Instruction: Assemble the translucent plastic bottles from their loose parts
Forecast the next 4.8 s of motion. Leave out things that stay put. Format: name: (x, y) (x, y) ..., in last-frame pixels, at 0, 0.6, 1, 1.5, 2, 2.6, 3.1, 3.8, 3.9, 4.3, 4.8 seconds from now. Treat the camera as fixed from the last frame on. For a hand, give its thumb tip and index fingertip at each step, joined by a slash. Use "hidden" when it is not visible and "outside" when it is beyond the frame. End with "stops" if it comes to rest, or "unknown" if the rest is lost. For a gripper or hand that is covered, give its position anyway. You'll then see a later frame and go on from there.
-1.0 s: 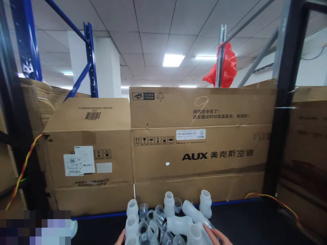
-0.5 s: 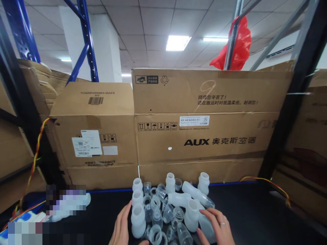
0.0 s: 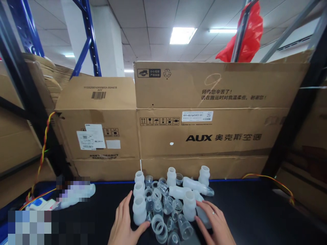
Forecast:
translucent screw collar ring: (157, 223) (157, 223) (157, 223) (160, 227) (160, 223) outside outside (135, 199) (138, 198) (138, 204) (139, 204)
clear dome cap: (174, 240) (174, 240) (174, 240) (174, 240) (174, 240) (174, 240) (174, 240) (174, 240) (174, 240) (174, 240) outside
clear silicone nipple: hidden hidden hidden hidden hidden outside outside (134, 198) (138, 194) (139, 199) (140, 199)
left hand: (141, 217)/(131, 193) (146, 227)/(136, 198) (150, 229)/(162, 229) (152, 235)/(159, 222) (155, 234)/(157, 215) outside/(168, 235) outside/(171, 237) (138, 204)/(137, 188) (140, 205)/(137, 188) (140, 208)/(142, 198) (144, 211)/(136, 197)
right hand: (199, 219)/(198, 204) (200, 227)/(196, 213) (182, 226)/(171, 218) (186, 228)/(182, 228) (180, 243)/(174, 223) outside outside/(166, 226) outside/(167, 239) outside/(166, 239) outside/(168, 243) outside/(168, 239)

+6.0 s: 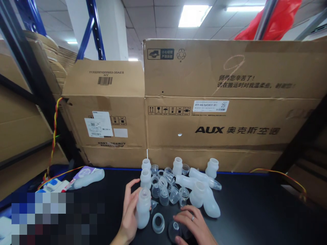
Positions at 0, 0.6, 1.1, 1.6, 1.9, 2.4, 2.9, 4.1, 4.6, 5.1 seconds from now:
translucent bottle body: (143, 211) (146, 209) (148, 209) (150, 212) (150, 213) (142, 215) (143, 223) (178, 227) (252, 190) (246, 191)
translucent screw collar ring: (145, 196) (150, 198) (154, 202) (155, 206) (156, 207) (141, 191) (144, 196) (187, 226) (268, 188) (252, 182)
translucent screw collar ring: (158, 223) (158, 223) (158, 223) (158, 223) (158, 223) (158, 223) (158, 223) hidden (157, 223) (162, 210)
clear dome cap: (175, 231) (175, 230) (177, 226) (178, 225) (178, 226) (178, 226) (177, 225) (194, 226) (276, 187) (255, 179)
clear silicone nipple: (145, 192) (152, 195) (156, 199) (158, 203) (159, 203) (141, 184) (144, 189) hidden hidden hidden
left hand: (138, 193)/(139, 183) (147, 200)/(144, 185) (158, 210)/(151, 202) (160, 216)/(152, 205) (156, 217)/(155, 208) (137, 186)/(144, 196) (141, 192)/(149, 201) (175, 239)/(178, 217) (163, 228)/(164, 217) (160, 216)/(165, 215)
right hand: (176, 237)/(174, 221) (179, 236)/(174, 216) (183, 232)/(178, 206) (182, 231)/(177, 210) (181, 231)/(175, 215) (182, 230)/(176, 215) (182, 230)/(177, 214) (195, 221)/(196, 220) (266, 183)/(274, 182) (248, 183)/(271, 176)

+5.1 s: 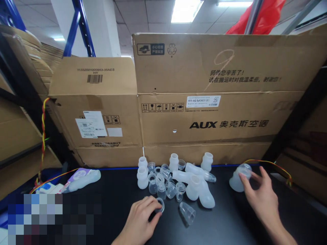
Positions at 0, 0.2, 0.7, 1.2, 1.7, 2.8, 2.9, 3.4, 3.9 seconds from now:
translucent screw collar ring: (159, 206) (159, 206) (160, 217) (160, 218) (158, 201) (168, 221) (168, 222) (171, 223) (156, 200)
clear silicone nipple: hidden hidden hidden hidden (173, 199) (163, 222) (164, 223) (163, 221) (154, 199)
left hand: (158, 212)/(162, 211) (158, 214)/(161, 211) (163, 224)/(157, 218) (155, 228)/(162, 207) (158, 211)/(159, 196) (166, 234)/(170, 210) (167, 236)/(170, 212) (169, 238)/(167, 211) (158, 208)/(159, 193)
right hand: (240, 174)/(261, 166) (237, 176)/(252, 166) (181, 213)/(171, 207) (181, 213)/(175, 202) (184, 218)/(174, 206) (181, 238)/(166, 226) (183, 240)/(165, 227) (185, 233)/(166, 223) (194, 193)/(196, 180)

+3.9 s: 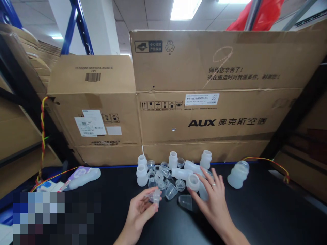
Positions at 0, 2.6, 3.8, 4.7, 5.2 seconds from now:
translucent bottle body: (193, 184) hidden (165, 225) (223, 184) (229, 180)
translucent screw collar ring: (155, 197) hidden (173, 220) (226, 175) (235, 173)
clear dome cap: (185, 202) (185, 202) (178, 219) (229, 173) (238, 173)
clear silicone nipple: (153, 197) hidden (179, 218) hidden hidden

